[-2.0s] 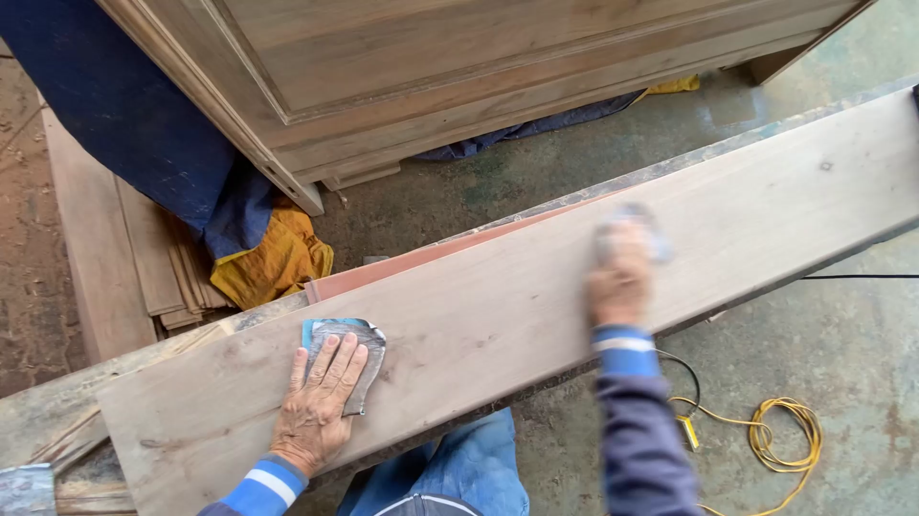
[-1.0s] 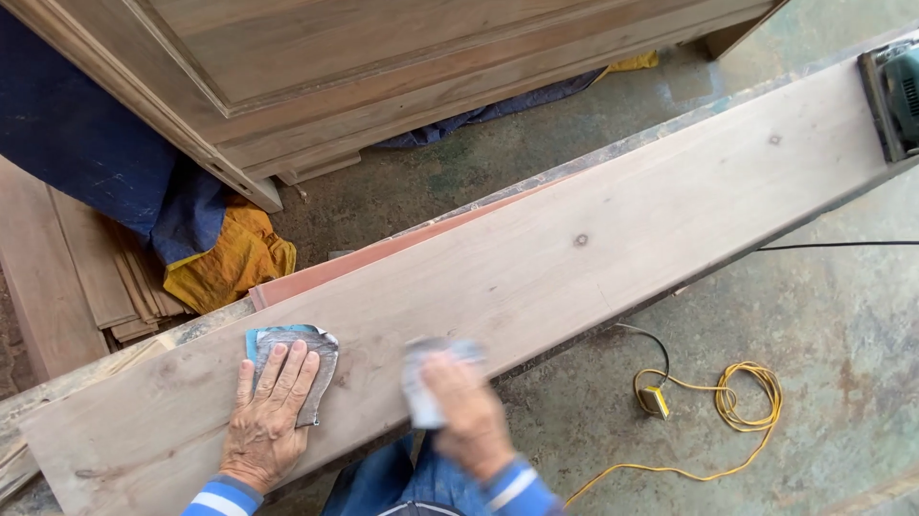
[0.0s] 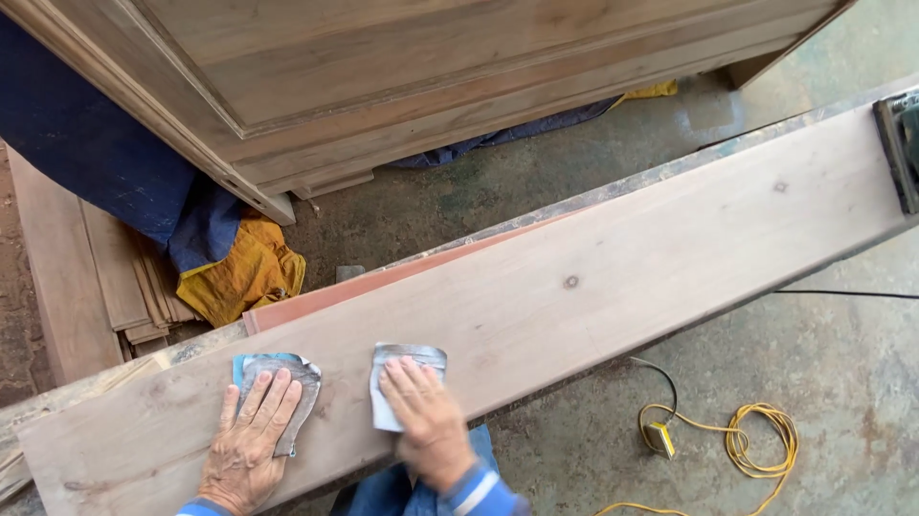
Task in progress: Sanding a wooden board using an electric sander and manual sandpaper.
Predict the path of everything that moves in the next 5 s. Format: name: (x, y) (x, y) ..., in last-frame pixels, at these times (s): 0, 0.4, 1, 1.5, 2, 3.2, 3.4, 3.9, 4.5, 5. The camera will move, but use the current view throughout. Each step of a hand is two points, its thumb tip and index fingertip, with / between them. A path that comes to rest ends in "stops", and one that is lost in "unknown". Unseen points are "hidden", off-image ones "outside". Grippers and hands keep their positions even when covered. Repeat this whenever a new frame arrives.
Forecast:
blue-backed sandpaper sheet: (277, 398) (276, 400) (676, 258) (408, 333) (380, 320) (172, 429) (169, 431) (161, 433) (158, 430) (140, 440)
grey sandpaper piece: (406, 383) (568, 257) (761, 252) (759, 260) (755, 251) (348, 304) (525, 254) (504, 247) (532, 264) (585, 323)
left hand: (283, 434)/(294, 383) (278, 437)/(290, 385) (666, 288)/(692, 255) (429, 370)/(425, 313) (386, 370)/(401, 309) (204, 471)/(176, 414) (206, 478)/(180, 411) (200, 476)/(171, 417) (192, 472)/(173, 415) (185, 467)/(162, 424)
right hand: (422, 396)/(411, 355) (551, 284)/(553, 245) (726, 252)/(744, 235) (727, 270)/(741, 252) (723, 260)/(737, 242) (371, 348)/(330, 295) (503, 279)/(500, 238) (477, 285)/(459, 246) (467, 298)/(461, 262) (537, 337)/(539, 313)

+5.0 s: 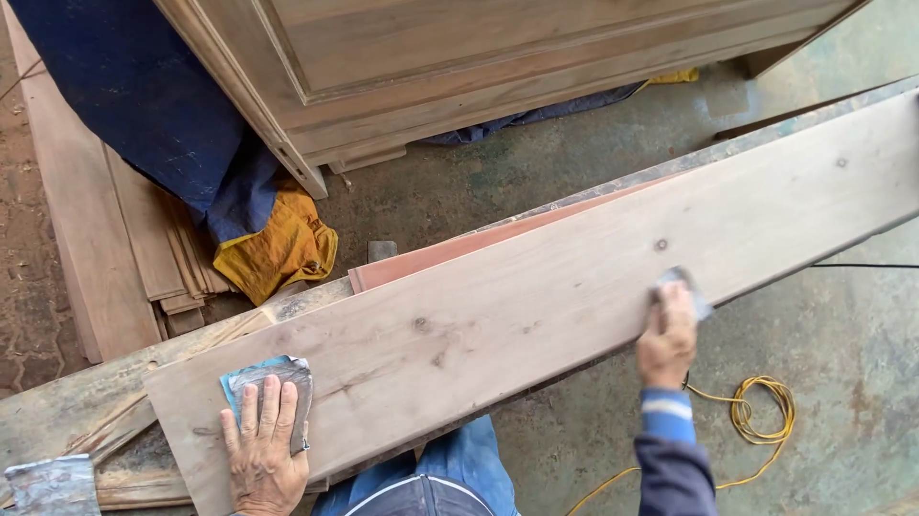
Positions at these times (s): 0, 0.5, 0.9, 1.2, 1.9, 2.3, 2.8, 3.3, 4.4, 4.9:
blue-backed sandpaper sheet: (269, 401) (348, 362) (597, 270) (690, 210) (471, 334) (661, 267) (607, 315) (630, 274) (587, 376) (544, 376)
grey sandpaper piece: (681, 295) (605, 309) (755, 228) (820, 186) (606, 300) (683, 233) (618, 314) (642, 276) (600, 367) (555, 364)
teal electric sander: hidden hidden outside outside outside outside outside outside (742, 182) (669, 194)
left hand: (306, 427)/(290, 386) (366, 415)/(376, 356) (589, 303)/(616, 268) (679, 240)/(704, 203) (495, 339)/(470, 332) (691, 273)/(693, 252) (610, 299)/(615, 292) (639, 258)/(633, 249) (585, 368)/(589, 355) (551, 355)/(560, 347)
right hand: (632, 309)/(634, 287) (593, 325)/(582, 298) (727, 238)/(737, 217) (795, 196)/(803, 178) (640, 325)/(602, 297) (703, 280)/(695, 238) outside outside (821, 195)/(800, 168) (742, 203)/(719, 176)

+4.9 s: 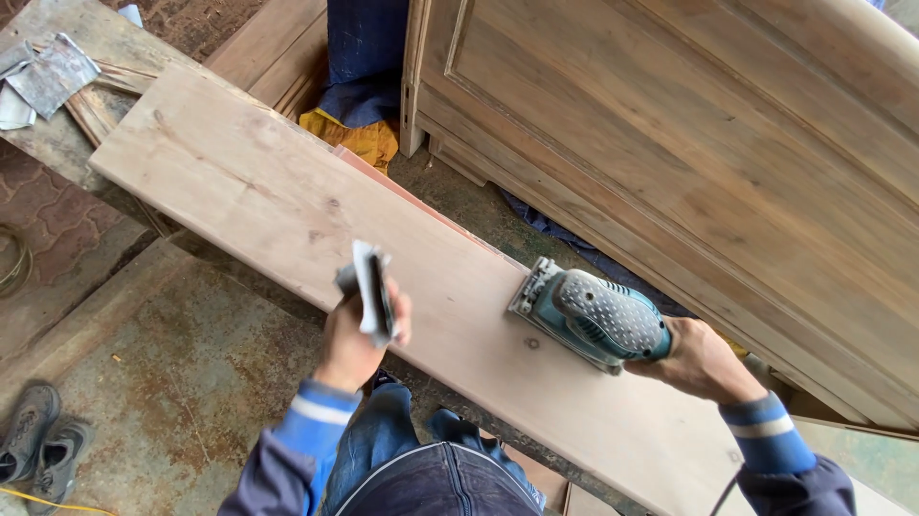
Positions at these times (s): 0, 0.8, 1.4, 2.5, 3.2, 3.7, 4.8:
blue-backed sandpaper sheet: (362, 291) (524, 191) (727, 333) (582, 236) (362, 110) (495, 207) (496, 208)
grey sandpaper piece: (378, 294) (550, 207) (755, 334) (609, 236) (387, 120) (516, 208) (518, 207)
teal electric sander: (589, 315) (508, 262) (660, 368) (547, 298) (357, 192) (466, 272) (481, 281)
left hand: (381, 284)/(394, 291) (520, 178)/(519, 188) (690, 327)/(696, 316) (554, 244)/(554, 221) (350, 115)/(346, 97) (467, 210)/(468, 189) (473, 213)/(474, 192)
right hand: (626, 368)/(634, 341) (532, 301)/(545, 274) (685, 422)/(693, 386) (572, 341)/(579, 299) (392, 234)/(411, 212) (493, 314)/(507, 287) (526, 322)/(542, 294)

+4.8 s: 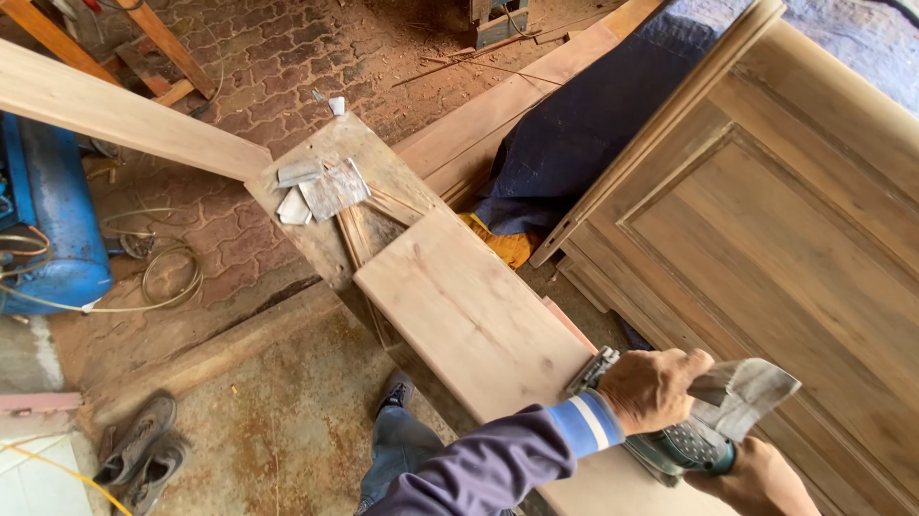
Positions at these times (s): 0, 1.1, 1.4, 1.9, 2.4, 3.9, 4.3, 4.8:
blue-backed sandpaper sheet: (721, 387) (465, 136) (537, 211) (666, 354) (581, 279) (679, 360) (657, 323) (522, 200)
grey sandpaper piece: (750, 396) (485, 141) (557, 215) (683, 359) (600, 284) (697, 367) (678, 330) (542, 201)
teal electric sander: (661, 433) (454, 204) (515, 274) (615, 402) (546, 338) (619, 407) (607, 376) (500, 264)
left hand: (689, 381)/(697, 364) (458, 142)/(454, 123) (517, 219)/(520, 194) (640, 347)/(638, 334) (559, 279)/(560, 261) (648, 354)/(648, 338) (629, 320)/(631, 305) (501, 204)/(504, 182)
right hand: (692, 479)/(703, 450) (471, 236)/(492, 218) (533, 314)/(543, 275) (637, 453)/(652, 424) (567, 381)/(581, 352) (640, 455)/(655, 433) (626, 423)/(645, 387) (519, 295)/(536, 275)

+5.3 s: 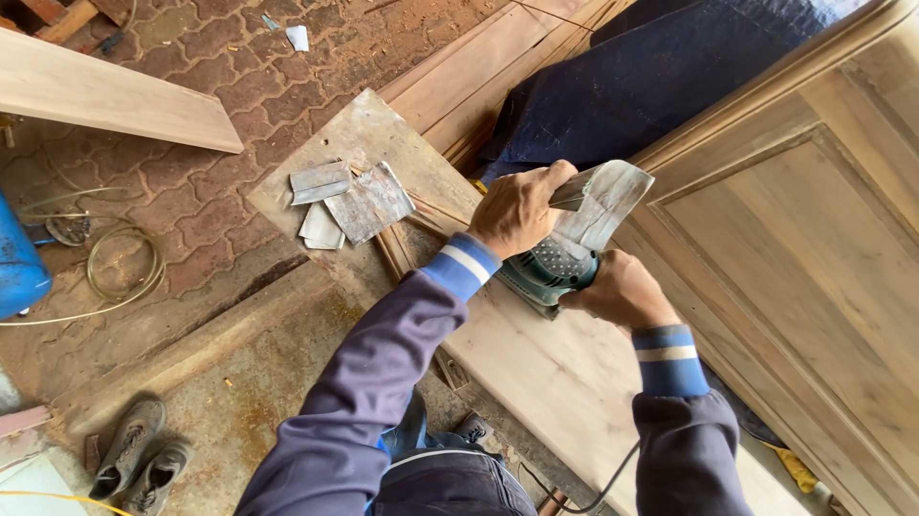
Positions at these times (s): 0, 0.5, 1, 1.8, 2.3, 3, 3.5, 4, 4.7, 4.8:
blue-backed sandpaper sheet: (579, 193) (546, 229) (620, 203) (646, 330) outside (793, 456) (593, 254) (574, 237) (771, 416) (785, 419)
grey sandpaper piece: (605, 204) (573, 238) (647, 216) (676, 341) outside (820, 470) (622, 262) (604, 246) (795, 425) (808, 428)
teal electric sander: (546, 268) (522, 295) (579, 278) (604, 398) outside (711, 486) (561, 326) (547, 317) (696, 447) (704, 446)
left hand: (557, 193)/(565, 176) (525, 226)/(533, 212) (595, 201)/(607, 185) (624, 329)/(627, 311) (798, 513)/(796, 501) (760, 445)/(763, 428) (582, 261)/(580, 241) (561, 244)/(554, 224) (741, 398)/(739, 389) (754, 403)/(754, 393)
right hand: (565, 302)/(574, 276) (537, 331)/(559, 314) (589, 310)/(600, 298) (616, 428)/(619, 402) outside outside/(734, 499) (577, 355)/(588, 335) (566, 346)/(573, 321) (711, 480)/(727, 440) (718, 479)/(726, 449)

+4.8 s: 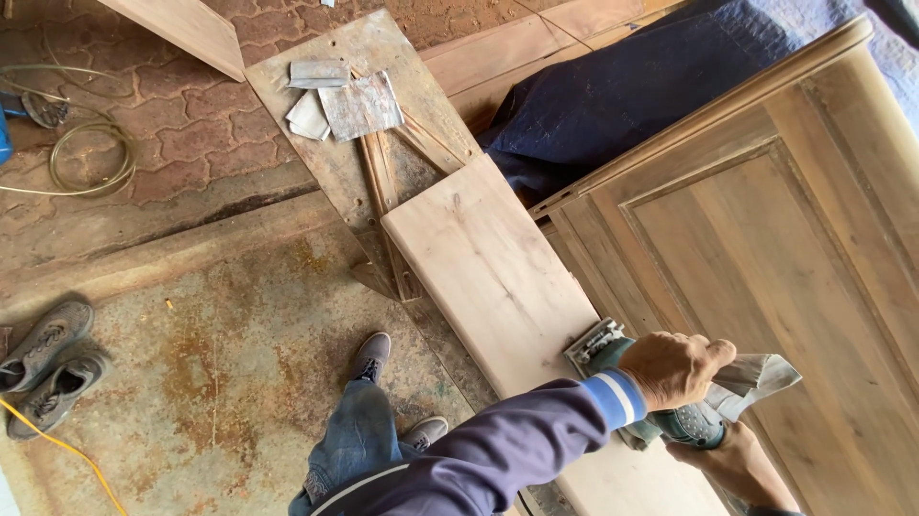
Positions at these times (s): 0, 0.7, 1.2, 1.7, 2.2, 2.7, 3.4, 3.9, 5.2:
blue-backed sandpaper sheet: (738, 376) (570, 130) (553, 122) (678, 267) (784, 444) (778, 456) (588, 173) (514, 132) (538, 242)
grey sandpaper piece: (757, 384) (595, 136) (578, 132) (699, 276) (803, 454) (798, 469) (611, 182) (543, 144) (565, 249)
teal electric sander: (662, 409) (537, 210) (522, 205) (615, 327) (690, 461) (692, 478) (549, 253) (493, 224) (504, 310)
left hand: (713, 360)/(715, 353) (555, 138)/(555, 113) (540, 131)/(536, 106) (650, 266)/(655, 247) (761, 423)/(754, 415) (754, 444)/(756, 427) (575, 183)/(574, 155) (508, 142)/(504, 123) (524, 242)/(525, 228)
right hand: (669, 447)/(680, 424) (547, 240)/(558, 215) (534, 237)/(546, 218) (624, 360)/(637, 344) (701, 505)/(719, 473) (701, 514)/(712, 480) (561, 283)/(574, 260) (506, 258)/(527, 253) (506, 343)/(516, 317)

